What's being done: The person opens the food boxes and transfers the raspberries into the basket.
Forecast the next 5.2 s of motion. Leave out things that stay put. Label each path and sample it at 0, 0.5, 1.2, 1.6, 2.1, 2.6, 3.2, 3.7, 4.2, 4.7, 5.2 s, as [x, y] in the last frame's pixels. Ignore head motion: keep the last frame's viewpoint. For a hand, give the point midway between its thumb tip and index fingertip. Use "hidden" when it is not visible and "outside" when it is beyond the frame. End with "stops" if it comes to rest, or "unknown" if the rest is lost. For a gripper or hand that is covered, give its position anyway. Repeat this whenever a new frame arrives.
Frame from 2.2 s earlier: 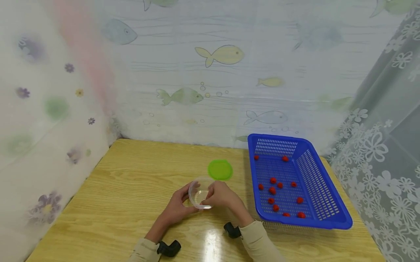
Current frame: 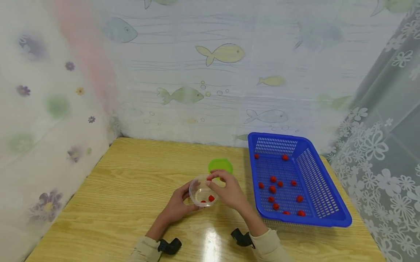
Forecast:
red raspberry: [209, 180] [251, 184] [295, 157] [295, 148] [289, 149] [288, 148] [289, 146] [280, 179] stops
right hand: [205, 182] [248, 183] [292, 157] [292, 149] [287, 148] [285, 148] [286, 146] [286, 145] [283, 145] [263, 152] [221, 184]

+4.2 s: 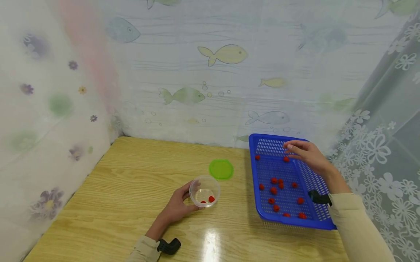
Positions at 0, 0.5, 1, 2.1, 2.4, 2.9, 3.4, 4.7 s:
right hand: [283, 147] [263, 154] [221, 185] [204, 190] [202, 194] [203, 196] [207, 202] [209, 202]

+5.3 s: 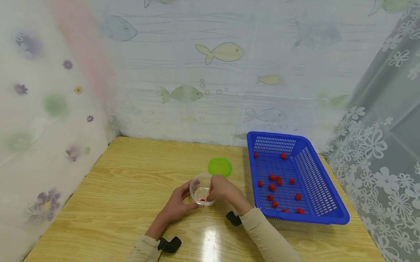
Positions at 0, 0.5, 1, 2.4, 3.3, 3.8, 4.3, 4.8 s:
red raspberry: hidden [202, 195] [201, 183] [215, 173] [275, 156] [288, 150] [291, 144] [287, 142]
right hand: [209, 200] [201, 193] [200, 184] [214, 172] [273, 156] [285, 149] [288, 144] [284, 142]

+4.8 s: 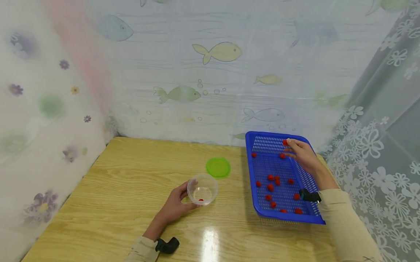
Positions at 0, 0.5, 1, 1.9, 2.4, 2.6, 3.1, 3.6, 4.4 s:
red raspberry: [285, 143] [284, 145] [267, 172] stops
right hand: [283, 141] [282, 142] [283, 141] [234, 175] [201, 184] [203, 182] [199, 195] [199, 201] [201, 201]

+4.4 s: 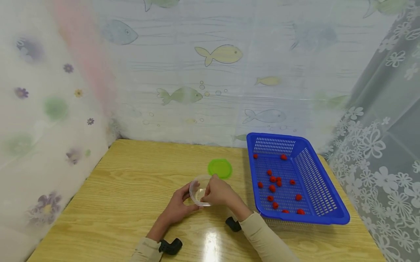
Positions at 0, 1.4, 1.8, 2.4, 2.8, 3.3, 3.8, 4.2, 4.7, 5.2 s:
red raspberry: hidden [200, 193] [200, 188] [205, 177] [208, 173] [211, 174] [227, 164] [249, 153] [270, 142] [284, 140]
right hand: [203, 202] [200, 193] [200, 187] [205, 177] [208, 174] [211, 174] [228, 165] [249, 155] [269, 144] [283, 143]

